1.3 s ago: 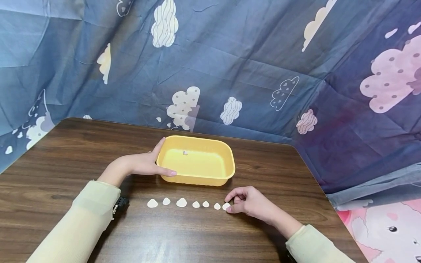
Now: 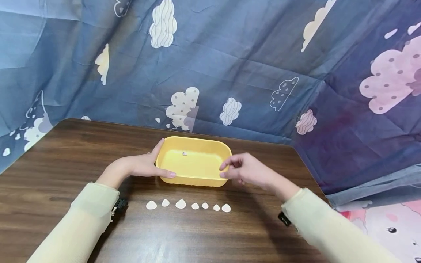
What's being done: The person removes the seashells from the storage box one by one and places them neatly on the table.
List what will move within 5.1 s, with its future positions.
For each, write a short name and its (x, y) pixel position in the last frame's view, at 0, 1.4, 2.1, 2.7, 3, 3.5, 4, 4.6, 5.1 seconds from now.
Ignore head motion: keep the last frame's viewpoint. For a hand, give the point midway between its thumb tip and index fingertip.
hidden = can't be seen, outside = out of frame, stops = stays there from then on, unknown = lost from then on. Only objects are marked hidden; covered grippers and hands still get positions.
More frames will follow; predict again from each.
small white seashell: (184, 153) hidden (193, 143) (215, 160) (229, 177) (237, 200) (237, 204) (237, 208) (236, 208)
right hand: (227, 175) (194, 160) (198, 147) (220, 162) (234, 179) (243, 202) (243, 207) stops

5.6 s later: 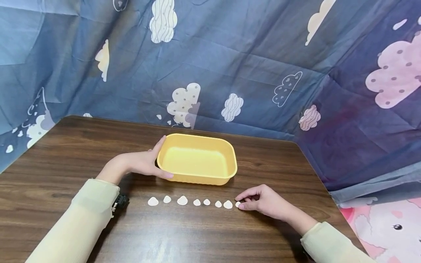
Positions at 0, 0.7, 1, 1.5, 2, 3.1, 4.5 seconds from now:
small white seashell: hidden hidden (178, 168) (178, 168) (178, 168) (178, 168) (184, 157)
left hand: (175, 153) (175, 146) (176, 151) (170, 142) (175, 150) stops
right hand: (244, 205) (244, 204) (244, 204) (242, 197) (206, 151) (183, 169) (187, 165)

